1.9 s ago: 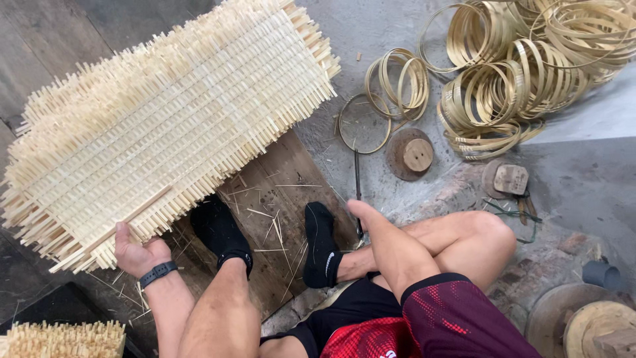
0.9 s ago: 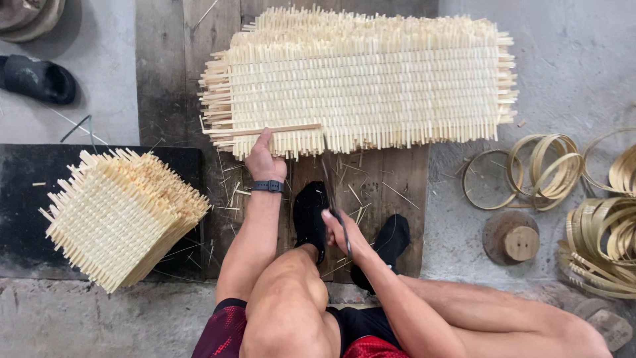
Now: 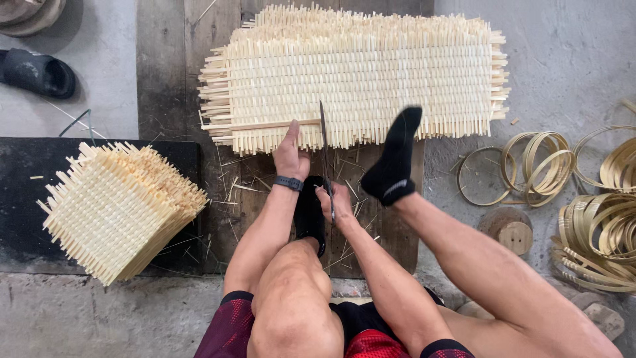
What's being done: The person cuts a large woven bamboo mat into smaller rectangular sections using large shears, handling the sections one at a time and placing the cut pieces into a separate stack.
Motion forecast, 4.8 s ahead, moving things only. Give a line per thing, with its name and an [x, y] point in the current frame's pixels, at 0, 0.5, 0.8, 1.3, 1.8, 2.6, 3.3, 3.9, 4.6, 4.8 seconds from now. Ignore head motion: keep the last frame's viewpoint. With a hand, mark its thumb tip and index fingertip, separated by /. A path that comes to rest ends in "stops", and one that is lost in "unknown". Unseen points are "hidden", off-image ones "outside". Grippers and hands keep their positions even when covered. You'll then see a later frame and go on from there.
large black shears: [326, 164] [327, 160] [325, 158] [324, 144] [325, 126] [326, 108] [310, 154] [307, 160] [301, 171] [301, 171]
thin bamboo measuring stick: [266, 124] [267, 136] [267, 139] [270, 139] [271, 138] [273, 139] [213, 152] [230, 159] [354, 95] [345, 101]
long woven bamboo mat: [358, 94] [366, 99] [367, 99] [369, 101] [373, 96] [419, 86] stops
small square woven bamboo piece: hidden hidden hidden hidden hidden [278, 107] [211, 102] [267, 117] [110, 212] [118, 216]
left hand: [293, 127]/[294, 125] [296, 135]/[298, 137] [292, 138]/[295, 137] [294, 138]/[297, 136] [294, 137]/[299, 134] [293, 136]/[296, 132] [249, 153]/[253, 156] [281, 175]/[281, 167] [91, 257]/[71, 244] [102, 254]/[86, 244]
right hand: [319, 188]/[321, 194] [320, 177]/[324, 187] [318, 179]/[321, 186] [318, 167]/[319, 175] [322, 159]/[326, 164] [318, 136]/[322, 143] [311, 186]/[336, 170] [294, 184]/[296, 169] [349, 142]/[354, 139] [343, 147]/[347, 145]

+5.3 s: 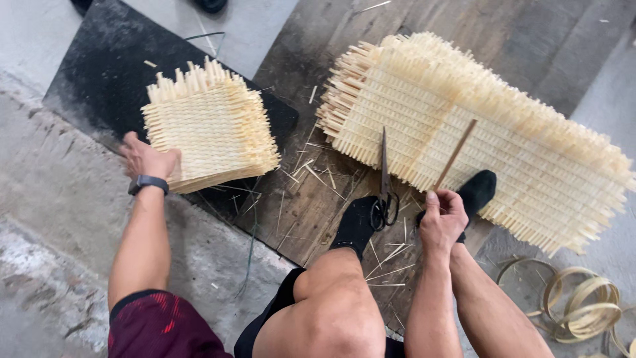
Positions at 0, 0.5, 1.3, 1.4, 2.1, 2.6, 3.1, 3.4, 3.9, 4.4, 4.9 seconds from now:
large black shears: [385, 187] [385, 187] [385, 187] [385, 187] [385, 187] [385, 187] [393, 207] [395, 232] [397, 273] [404, 266] [402, 235]
thin bamboo measuring stick: [455, 155] [500, 159] [583, 190] [607, 211] [385, 158] [387, 156] [388, 155] [385, 157] [384, 155] [379, 163] [375, 158]
long woven bamboo mat: [519, 171] [519, 171] [555, 160] [561, 154] [446, 157] [448, 157] [445, 156] [434, 158] [435, 157] [426, 163] [421, 152]
left hand: [176, 154]/[133, 137] [416, 176]/[408, 142] [482, 157]/[490, 135] [475, 152]/[484, 123] [365, 154]/[366, 137] [371, 153]/[369, 136] [371, 147]/[373, 133] [369, 153]/[367, 134] [368, 146]/[366, 131] [358, 155]/[359, 136] [391, 155]/[389, 138]
right hand: [431, 192]/[435, 193] [469, 195]/[472, 194] [527, 224]/[530, 221] [538, 239]/[546, 236] [416, 170]/[415, 165] [416, 169]/[412, 167] [383, 220]/[398, 210] [372, 218]/[383, 214] [385, 295]/[395, 317] [387, 261]/[382, 262] [379, 251]/[375, 264]

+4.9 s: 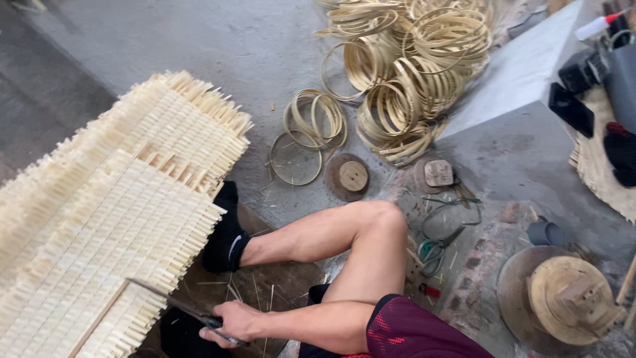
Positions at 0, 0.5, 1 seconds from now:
large black shears: [187, 311] [200, 316] [163, 329]
left hand: [97, 302]/[78, 297] outside/[54, 351] [71, 356]/[58, 346]

